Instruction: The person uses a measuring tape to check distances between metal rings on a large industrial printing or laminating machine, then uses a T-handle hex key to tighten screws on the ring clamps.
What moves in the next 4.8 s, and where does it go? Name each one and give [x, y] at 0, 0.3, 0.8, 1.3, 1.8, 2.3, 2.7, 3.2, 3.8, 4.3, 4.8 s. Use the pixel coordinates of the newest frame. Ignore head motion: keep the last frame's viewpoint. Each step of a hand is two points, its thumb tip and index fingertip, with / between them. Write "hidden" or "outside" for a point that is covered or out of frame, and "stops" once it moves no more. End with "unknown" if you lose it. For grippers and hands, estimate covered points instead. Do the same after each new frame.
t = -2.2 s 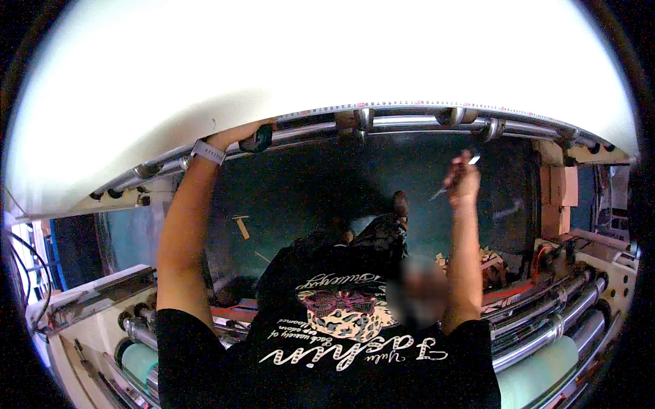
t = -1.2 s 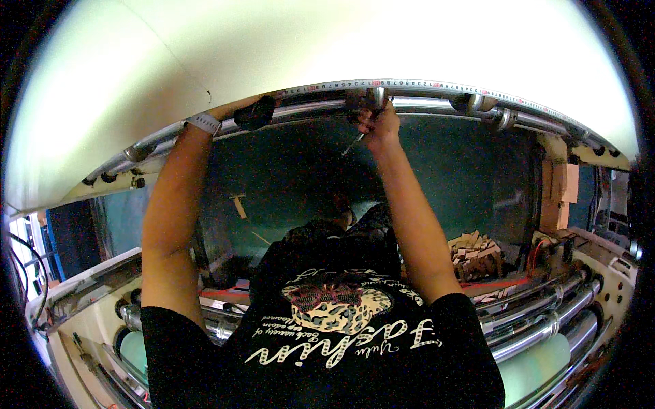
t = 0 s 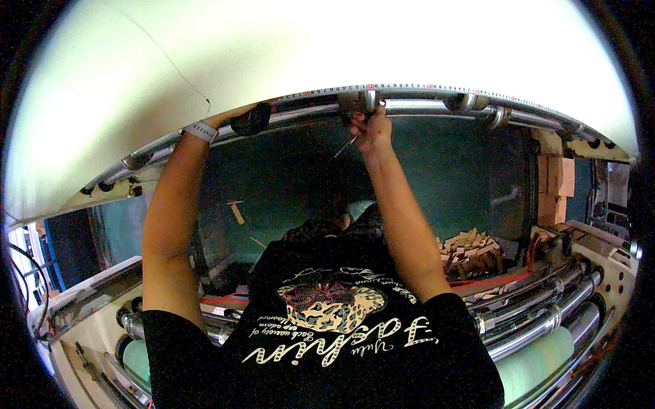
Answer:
green-cased measuring tape: hidden hidden hidden hidden hidden hidden [246, 121] hidden hidden [242, 121] [283, 166]
long steel hex key: [347, 145] [347, 145] [348, 146] [345, 147] [344, 148] [362, 177] [360, 185] [378, 144] [372, 165] [381, 163] [386, 152]
short steel hex key: [382, 104] [382, 104] [384, 104] [381, 103] [380, 104] [387, 131] [368, 185] [361, 136] [364, 166] [379, 158] [377, 148]
right hand: [380, 102]/[361, 101] [377, 103]/[362, 103] [384, 103]/[363, 103] [378, 103]/[361, 102] [376, 103]/[360, 103] [380, 130]/[368, 137] [362, 197]/[357, 200] [370, 154]/[369, 159] [372, 174]/[380, 168] [375, 169]/[384, 166] [392, 158]/[392, 166]

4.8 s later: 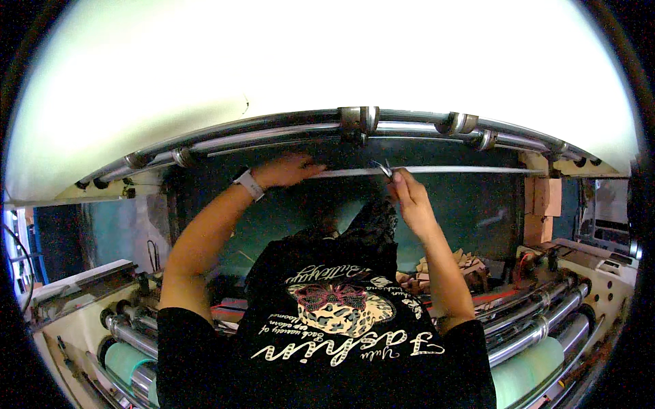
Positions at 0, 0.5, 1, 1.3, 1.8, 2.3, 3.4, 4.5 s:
green-cased measuring tape: [290, 179] [322, 210] [303, 224] [295, 225] [284, 232] [278, 240] [363, 217] [380, 217]
long steel hex key: [390, 172] [333, 202] [328, 218] [328, 217] [315, 224] [309, 228] [379, 204] [397, 191]
short steel hex key: [382, 168] [340, 204] [376, 158] [387, 137] [390, 141] [393, 144] hidden [449, 143]
left hand: [322, 167]/[306, 170] [331, 224]/[324, 193] [315, 221]/[308, 219] [305, 224]/[301, 222] [293, 230]/[291, 228] [292, 237]/[285, 236] [383, 213]/[376, 209] [386, 172]/[398, 185]
right hand: [395, 177]/[394, 184] [345, 212]/[347, 203] [380, 168]/[380, 162] [394, 138]/[394, 135] [394, 126]/[395, 106] [394, 145]/[384, 153] [397, 203]/[394, 197] [449, 152]/[450, 144]

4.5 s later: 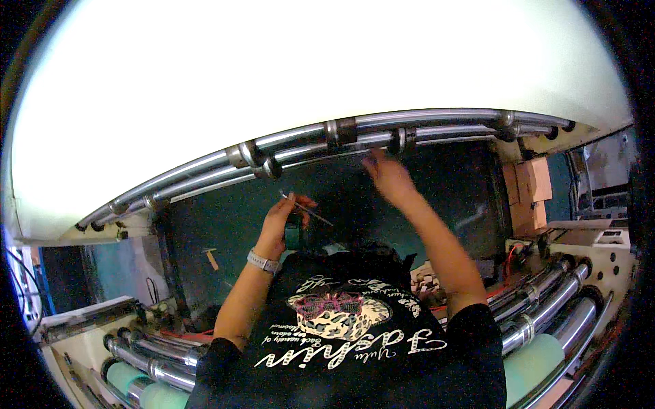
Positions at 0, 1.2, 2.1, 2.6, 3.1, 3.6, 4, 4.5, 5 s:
green-cased measuring tape: [293, 235] [287, 217] [279, 250] [308, 245] [306, 253] [301, 258] [305, 256] [304, 256] [322, 258]
long steel hex key: [307, 210] [302, 198] [282, 219] [338, 211] [378, 208] [397, 178] [398, 170] [398, 179] [419, 168]
short steel hex key: [366, 153] hidden [413, 139] [379, 185] [381, 176] [420, 150] [422, 144] [422, 146] [417, 157]
metal ring clamp: [341, 132] [413, 128] [390, 129] stops
left hand: [292, 195]/[309, 204] [294, 180]/[305, 190] [279, 209]/[292, 213] [324, 205]/[332, 208] [320, 219]/[319, 220] [318, 227]/[315, 229] [321, 226]/[320, 229] [320, 227]/[317, 227] [336, 228]/[337, 233]
right hand: [366, 163]/[371, 154] [414, 90]/[430, 78] [408, 145]/[412, 139] [378, 186]/[374, 185] [378, 192]/[377, 191] [412, 156]/[412, 155] [415, 149]/[411, 149] [410, 148]/[405, 154] [416, 169]/[418, 168]

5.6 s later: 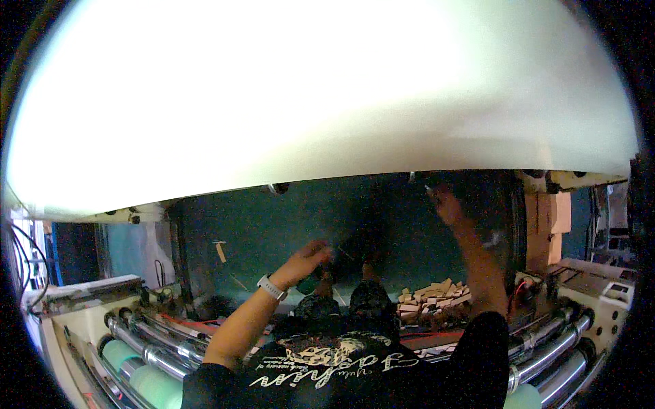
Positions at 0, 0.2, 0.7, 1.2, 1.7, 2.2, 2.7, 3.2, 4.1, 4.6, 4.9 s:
green-cased measuring tape: [309, 280] [337, 277] [245, 245] [231, 207] [236, 199] [242, 196] [244, 193] [249, 192] [243, 191] stops
long steel hex key: [433, 196] [350, 250] [433, 234] [456, 193] hidden hidden hidden hidden hidden hidden hidden
short steel hex key: [428, 189] [342, 244] [455, 186] [466, 146] [484, 148] [492, 141] [498, 139] [502, 135] [486, 141] stops
left hand: [329, 251]/[327, 247] [344, 261]/[337, 236] [268, 229]/[271, 224] [249, 192]/[254, 185] [251, 173]/[251, 167] [255, 170]/[257, 164] stops
right hand: [430, 196]/[432, 189] [350, 257]/[345, 253] [439, 195]/[443, 203] [456, 153]/[457, 156] [477, 146]/[472, 154] [483, 161]/[483, 137] [479, 157]/[488, 143] [486, 149]/[493, 141] [476, 146]/[477, 155] stops

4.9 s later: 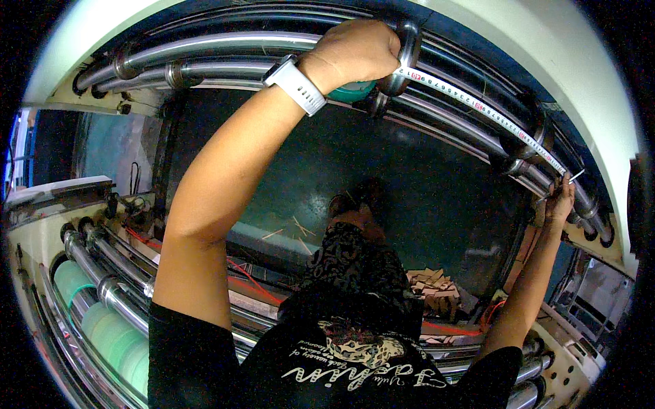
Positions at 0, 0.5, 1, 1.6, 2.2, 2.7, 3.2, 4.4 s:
green-cased measuring tape: [351, 90] [350, 89] [349, 89] [352, 90] [333, 82] [334, 77] [338, 75] [343, 76]
long steel hex key: hidden hidden hidden hidden [478, 189] [473, 167] [485, 175] [485, 176]
short steel hex key: [576, 176] [576, 174] [576, 175] [575, 175] [524, 166] [513, 161] [523, 170] [523, 169]
metal ring clamp: [533, 136] [533, 136] [533, 136] [533, 136] [533, 136] [545, 145] [554, 152] [549, 147]
left hand: [396, 66]/[389, 61] [394, 65]/[387, 60] [393, 64]/[386, 61] [395, 64]/[388, 59] [374, 59]/[371, 59] [366, 57]/[363, 61] [374, 57]/[367, 60] [379, 56]/[372, 61]
right hand: [568, 173]/[564, 179] [568, 172]/[564, 180] [567, 172]/[563, 181] [569, 173]/[563, 180] [520, 170]/[504, 171] [511, 153]/[500, 148] [522, 160]/[512, 156] [521, 158]/[511, 157]

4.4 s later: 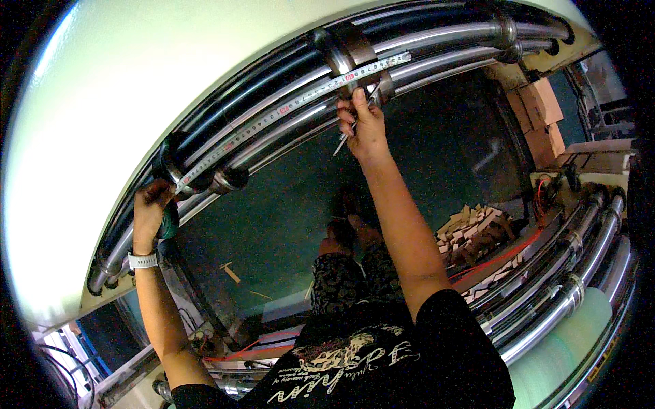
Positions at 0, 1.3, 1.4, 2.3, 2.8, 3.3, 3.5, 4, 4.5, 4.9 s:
green-cased measuring tape: [167, 220] [167, 220] [167, 220] [168, 221] [168, 222] [160, 237] [166, 238] [182, 224] [182, 217] [182, 217]
long steel hex key: [342, 143] [363, 116] [363, 116] [364, 117] [367, 116] [403, 75] [389, 79] [406, 75] [404, 70] [409, 69]
short steel hex key: [375, 92] [414, 64] [414, 64] [412, 63] [411, 60] [402, 54] [378, 67] [401, 59] [401, 50] [406, 51]
left hand: [171, 186]/[173, 191] [173, 187]/[172, 193] [172, 187]/[171, 193] [171, 188]/[172, 191] [173, 188]/[174, 190] [170, 208]/[168, 204] [174, 210]/[172, 204] [183, 188]/[181, 189] [185, 184]/[182, 180] [186, 182]/[182, 178]
right hand: [357, 89]/[352, 97] [379, 64]/[388, 79] [377, 63]/[386, 78] [378, 62]/[385, 75] [382, 62]/[388, 74] [375, 69]/[375, 73] [360, 74]/[363, 77] [378, 64]/[384, 73] [380, 63]/[385, 68] [385, 62]/[390, 66]

